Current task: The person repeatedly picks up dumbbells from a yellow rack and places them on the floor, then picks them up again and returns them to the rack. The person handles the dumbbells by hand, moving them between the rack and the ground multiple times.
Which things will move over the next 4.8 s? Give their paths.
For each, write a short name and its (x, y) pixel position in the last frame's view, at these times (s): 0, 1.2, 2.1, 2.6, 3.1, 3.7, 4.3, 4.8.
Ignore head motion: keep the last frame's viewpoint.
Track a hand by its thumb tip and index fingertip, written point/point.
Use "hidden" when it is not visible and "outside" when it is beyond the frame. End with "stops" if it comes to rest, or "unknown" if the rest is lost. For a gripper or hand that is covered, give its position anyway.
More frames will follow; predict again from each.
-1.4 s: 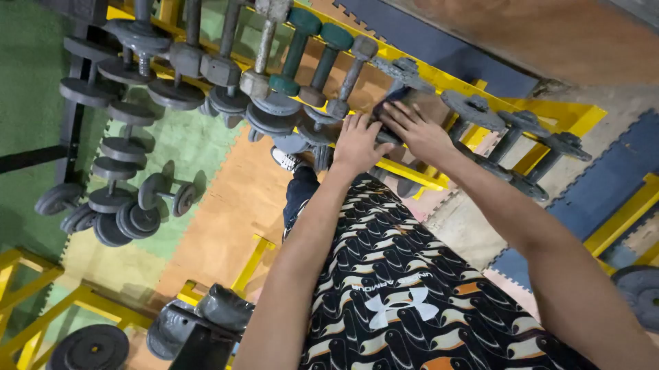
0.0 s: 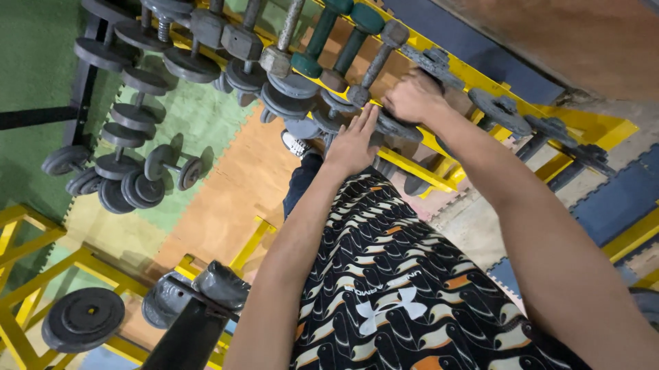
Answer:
dark cleaning cloth: (424, 80) (431, 148) (411, 129) (375, 148) (369, 140) (412, 165) (498, 152) (506, 137)
left hand: (377, 150)/(374, 106) (386, 145)/(388, 117) (380, 159)/(390, 123) (345, 125)/(352, 101) (350, 139)/(352, 116) (370, 151)/(375, 132) (412, 180)/(423, 163) (416, 187)/(422, 172)
right hand: (384, 102)/(394, 101) (435, 155)/(427, 142) (412, 129)/(411, 131) (381, 164)/(374, 144) (377, 158)/(375, 150) (417, 195)/(404, 172) (488, 171)/(500, 151) (497, 155)/(507, 138)

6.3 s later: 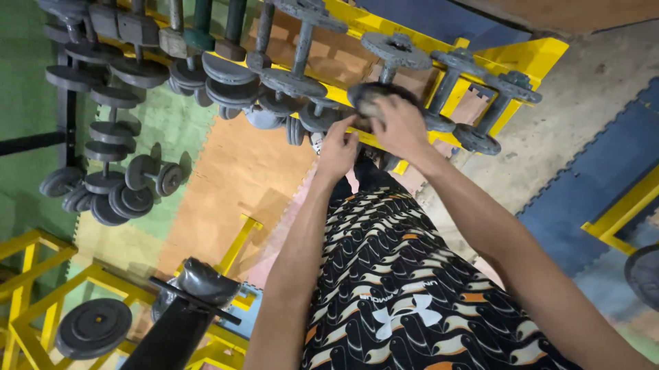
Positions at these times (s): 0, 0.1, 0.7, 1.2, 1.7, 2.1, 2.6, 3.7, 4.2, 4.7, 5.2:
dark cleaning cloth: (373, 101) (388, 95) (372, 101) (382, 92) (381, 80) (371, 59) (374, 54) (384, 63) (431, 69) (447, 64) (466, 70)
left hand: (356, 133)/(354, 117) (355, 130)/(354, 113) (341, 132)/(345, 117) (340, 134)/(347, 118) (343, 123)/(344, 106) (375, 105)/(369, 85) (381, 133)/(378, 105) (378, 133)/(373, 105) (418, 147)/(425, 111) (411, 148)/(419, 120) (407, 148)/(418, 121)
right hand: (374, 122)/(374, 103) (382, 109)/(388, 102) (355, 115)/(366, 109) (370, 120)/(375, 106) (354, 96)/(359, 95) (372, 68)/(370, 54) (364, 80)/(369, 65) (401, 68)/(397, 60) (436, 55)/(434, 53) (460, 61)/(455, 50) (476, 77)/(470, 76)

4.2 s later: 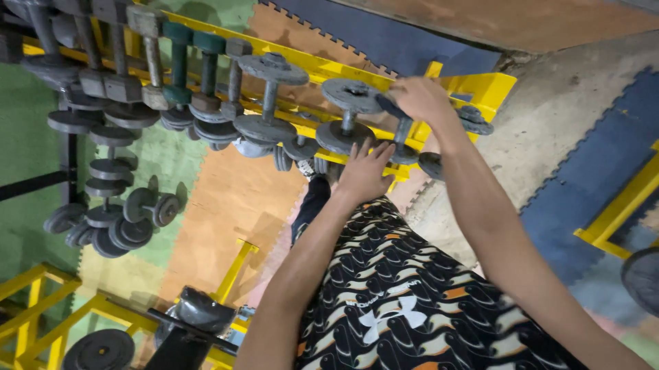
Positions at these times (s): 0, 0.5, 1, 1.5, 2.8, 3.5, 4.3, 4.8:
dark cleaning cloth: (391, 105) (405, 100) (424, 102) (400, 103) (366, 139) (415, 164) (441, 174) (435, 151)
left hand: (390, 179)/(391, 144) (385, 179)/(389, 152) (381, 180)/(388, 153) (381, 174)/(385, 148) (352, 166)/(360, 152) (369, 174)/(379, 162) (391, 188)/(399, 167) (389, 189)/(399, 167)
right hand: (393, 92)/(392, 89) (415, 96)/(410, 87) (433, 107)/(429, 106) (417, 100)/(413, 92) (366, 149)/(364, 143) (414, 158)/(411, 152) (450, 174)/(441, 168) (440, 160)/(436, 149)

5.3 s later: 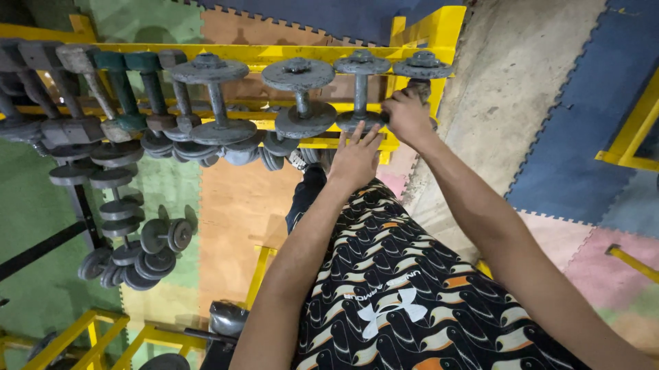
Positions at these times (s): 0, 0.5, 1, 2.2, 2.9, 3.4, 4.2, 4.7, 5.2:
dark cleaning cloth: (414, 94) (423, 47) (421, 56) (455, 62) (429, 88) (429, 84) (345, 152) (293, 185) (225, 221)
left hand: (374, 157)/(379, 133) (407, 129)/(414, 95) (422, 107)/(425, 68) (419, 107)/(424, 65) (410, 106)/(419, 68) (403, 127)/(403, 97) (316, 186)/(310, 170) (258, 220)/(250, 206) (202, 240)/(195, 228)
right hand: (389, 114)/(386, 109) (433, 55)/(432, 35) (417, 48)/(420, 44) (454, 47)/(451, 46) (420, 88)/(427, 81) (424, 100)/(439, 79) (354, 156)/(342, 141) (299, 190)/(287, 175) (230, 226)/(220, 212)

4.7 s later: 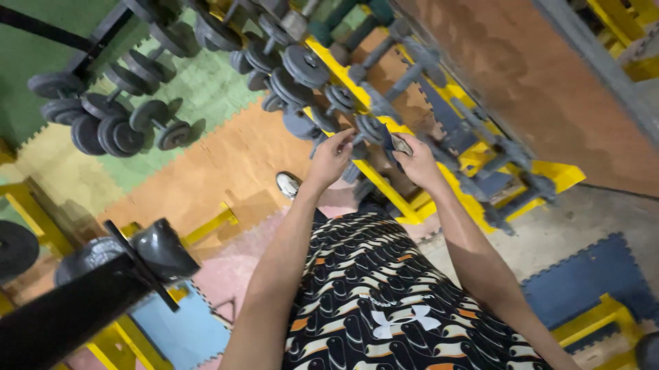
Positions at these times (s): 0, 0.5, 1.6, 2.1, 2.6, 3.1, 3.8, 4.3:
dark cleaning cloth: (393, 146) (322, 122) (279, 2) outside outside outside (281, 100) (284, 103)
small plate dumbbell with threaded bar: outside outside outside outside outside outside (269, 81) (275, 89)
left hand: (351, 144)/(352, 130) (282, 119)/(284, 106) (217, 35)/(217, 23) outside outside outside (262, 115)/(260, 113) (267, 119)/(265, 120)
right hand: (396, 153)/(396, 136) (322, 129)/(324, 112) (279, 7)/outside outside outside outside (273, 96)/(278, 89) (279, 99)/(283, 96)

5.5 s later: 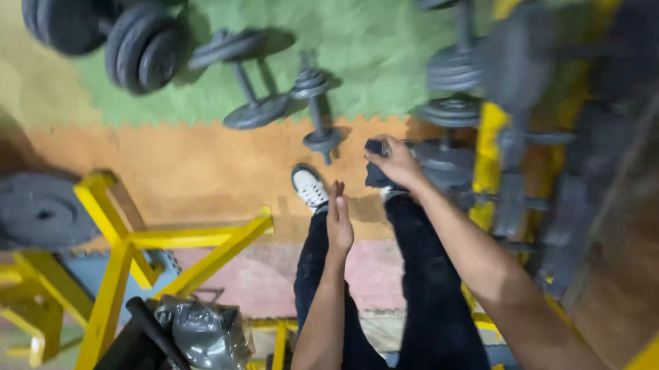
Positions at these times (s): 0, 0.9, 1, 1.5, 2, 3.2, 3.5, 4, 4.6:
dark cleaning cloth: (378, 164) outside outside outside (626, 177) (373, 125) (388, 111) (549, 133) outside
gray hex dumbbell: hidden outside outside outside outside (344, 102) stops
left hand: (340, 198)/(336, 183) outside outside outside (518, 195)/(507, 190) (355, 157)/(352, 153) (353, 162)/(351, 155) (418, 162)/(404, 140) outside
right hand: (365, 154)/(372, 141) outside outside outside (616, 171)/(619, 150) (358, 109)/(359, 108) (381, 93)/(386, 84) (540, 123)/(553, 88) outside

